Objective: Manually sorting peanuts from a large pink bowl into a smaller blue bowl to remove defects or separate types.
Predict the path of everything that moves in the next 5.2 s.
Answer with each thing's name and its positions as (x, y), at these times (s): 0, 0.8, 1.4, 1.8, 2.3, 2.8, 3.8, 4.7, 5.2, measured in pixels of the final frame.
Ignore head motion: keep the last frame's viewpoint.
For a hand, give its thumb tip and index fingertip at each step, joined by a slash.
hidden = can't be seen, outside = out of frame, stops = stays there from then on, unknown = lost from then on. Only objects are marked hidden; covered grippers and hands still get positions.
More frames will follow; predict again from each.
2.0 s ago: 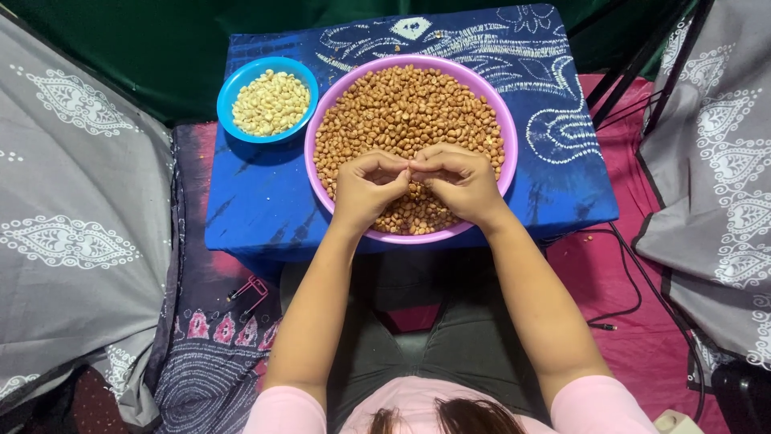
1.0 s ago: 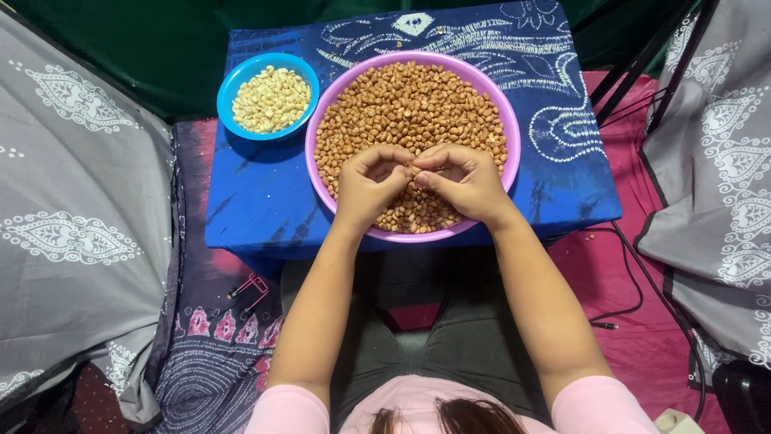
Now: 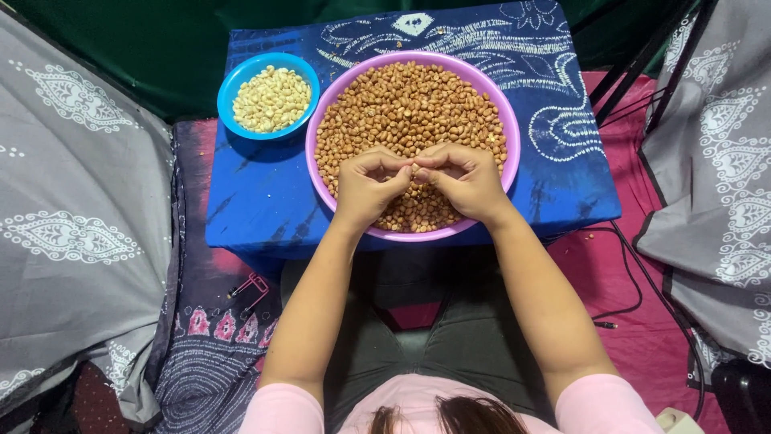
peanut: (414, 168) (420, 163) (417, 165) (415, 163) (415, 166) (412, 168) (389, 185) (417, 160) (415, 161)
right hand: (420, 173)/(420, 162) (424, 166)/(424, 155) (421, 172)/(427, 156) (420, 167)/(420, 158) (415, 168)/(415, 164) (415, 170)/(416, 168) (402, 186)/(398, 164) (420, 166)/(421, 153) (421, 161)/(420, 154)

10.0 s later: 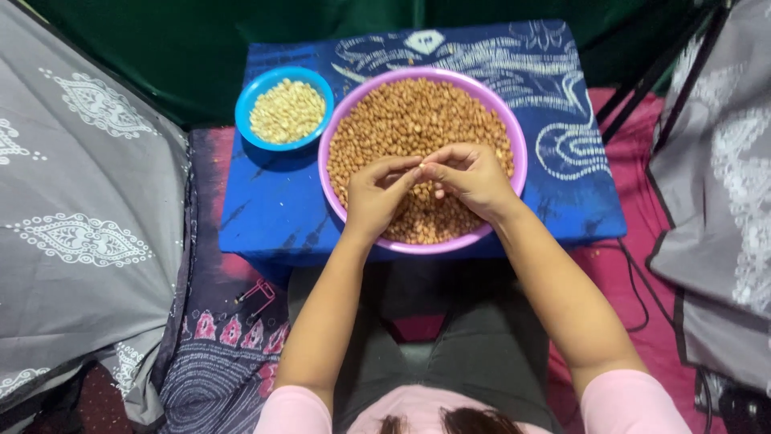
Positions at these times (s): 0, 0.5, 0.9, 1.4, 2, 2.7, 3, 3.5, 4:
peanut: (422, 165) (297, 128) hidden hidden hidden hidden hidden hidden hidden
left hand: (419, 174)/(416, 160) (290, 136)/(289, 129) (274, 133)/(276, 126) (385, 154)/(379, 130) (427, 172)/(430, 161) (428, 180)/(427, 167) (426, 180)/(423, 171) (418, 170)/(419, 158) (426, 175)/(425, 157)
right hand: (425, 168)/(425, 162) (299, 128)/(301, 123) (294, 120)/(299, 115) (404, 144)/(401, 127) (438, 172)/(439, 164) (438, 171)/(435, 169) (437, 170)/(431, 172) (435, 174)/(432, 169) (436, 167)/(433, 171)

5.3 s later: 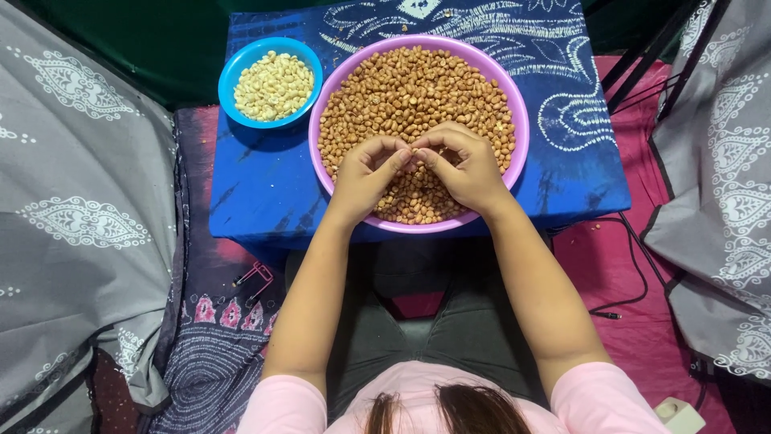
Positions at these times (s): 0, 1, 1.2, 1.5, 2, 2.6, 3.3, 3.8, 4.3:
right hand: (419, 147)/(416, 146) (415, 153)/(412, 152) (415, 155)/(415, 151) (415, 161)/(414, 153) (417, 158)/(416, 155) (417, 156)/(411, 155) (417, 156)/(413, 156) stops

